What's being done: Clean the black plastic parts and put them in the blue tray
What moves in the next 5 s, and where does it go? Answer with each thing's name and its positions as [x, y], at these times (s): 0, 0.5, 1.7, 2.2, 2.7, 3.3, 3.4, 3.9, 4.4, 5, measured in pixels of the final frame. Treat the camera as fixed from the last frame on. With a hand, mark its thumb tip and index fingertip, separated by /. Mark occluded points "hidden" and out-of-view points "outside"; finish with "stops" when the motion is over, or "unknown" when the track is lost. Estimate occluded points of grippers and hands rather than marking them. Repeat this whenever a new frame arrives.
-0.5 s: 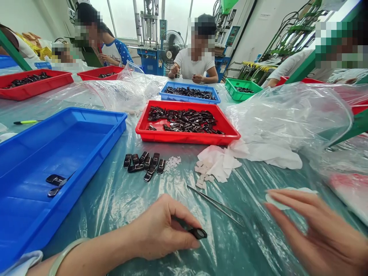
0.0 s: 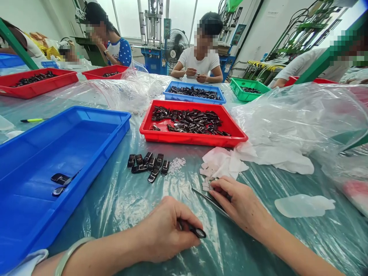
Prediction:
black plastic part: [195, 231] [197, 227] [205, 229] [205, 230] [203, 226] [200, 223] [200, 224] [195, 221] [196, 218] [192, 215]
left hand: [198, 242]/[205, 238] [200, 234]/[207, 232] [209, 233]/[215, 245] [207, 225]/[214, 240] [205, 222]/[209, 239] [207, 216]/[206, 224] [208, 217]/[206, 225] [205, 216]/[203, 223] [204, 229]/[202, 224] [197, 222]/[202, 222]
right hand: [213, 188]/[210, 191] [220, 192]/[215, 195] unknown

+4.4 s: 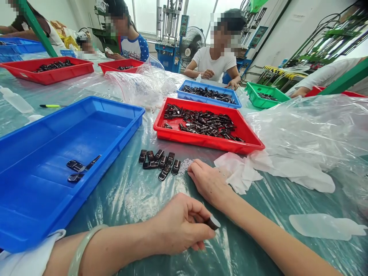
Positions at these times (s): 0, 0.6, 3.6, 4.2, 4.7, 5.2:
black plastic part: [151, 156] [151, 156] hidden hidden [187, 179] [217, 215]
left hand: [220, 235]/[216, 230] [211, 227]/[215, 227] [151, 162]/[155, 159] [146, 160]/[150, 166] [192, 183]/[193, 167] [226, 226]/[223, 197]
right hand: [186, 172]/[187, 172] [216, 216]/[224, 231] unknown

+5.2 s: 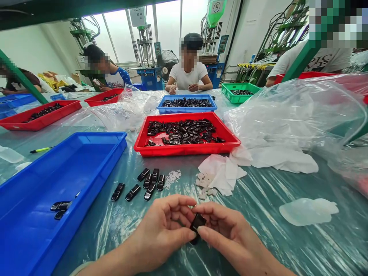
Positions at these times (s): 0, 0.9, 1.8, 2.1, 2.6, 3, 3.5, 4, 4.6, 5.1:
translucent squeeze bottle: [308, 212] [308, 212] [308, 212] [304, 208] [234, 235] [227, 236] [224, 242] [227, 246] [223, 247] [219, 241]
black plastic part: [197, 225] [195, 234] [198, 236] [202, 240] [207, 261] [206, 267] [207, 272] stops
left hand: [199, 237]/[198, 205] [201, 221]/[209, 218] [208, 233]/[207, 232] [212, 255]/[216, 253] outside outside outside outside outside outside
right hand: [197, 228]/[188, 213] [197, 226]/[188, 218] [332, 216]/outside [288, 210]/[285, 199] [252, 230]/[227, 213] [247, 234]/[219, 221] [250, 242]/[219, 227] [250, 243]/[223, 234] [256, 253]/[220, 236] [251, 258]/[217, 233]

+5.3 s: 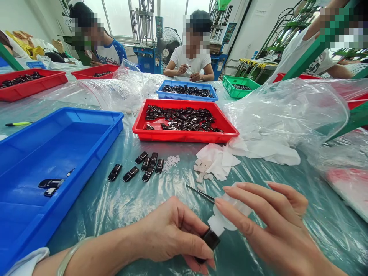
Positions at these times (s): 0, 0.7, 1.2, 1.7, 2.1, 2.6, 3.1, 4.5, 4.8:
translucent squeeze bottle: [230, 211] [234, 212] [279, 184] stops
black plastic part: [209, 242] [208, 236] [201, 212] [198, 215] [195, 206] [197, 212] [193, 214] [192, 212] [196, 213]
left hand: [216, 253]/[221, 260] [216, 255]/[222, 254] [209, 227]/[213, 218] [205, 226]/[210, 217] [207, 217]/[204, 217] [205, 221]/[207, 218] [201, 223]/[208, 235] [201, 221]/[204, 229] [201, 216]/[197, 222]
right hand: [244, 214]/[219, 206] [248, 206]/[225, 201] [264, 184]/[267, 177] unknown

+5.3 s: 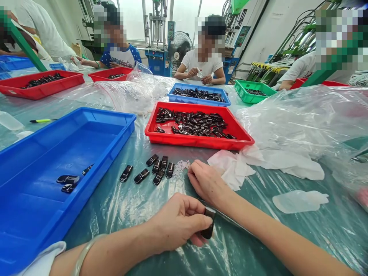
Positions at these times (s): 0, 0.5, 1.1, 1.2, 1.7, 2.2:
left hand: [221, 222]/[212, 230] [221, 234]/[216, 235] [217, 234]/[219, 239] stops
right hand: [185, 173]/[187, 173] [217, 206]/[218, 219] [220, 216]/[218, 227] [220, 219]/[217, 226] [216, 222]/[209, 217] [215, 221]/[210, 221]

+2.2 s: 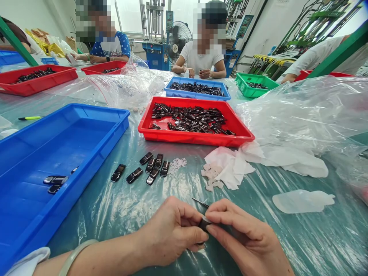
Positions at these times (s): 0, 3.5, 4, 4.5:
black plastic part: [118, 172] hidden hidden [205, 215]
left hand: [209, 238]/[211, 244] [114, 175]/[124, 170] unknown

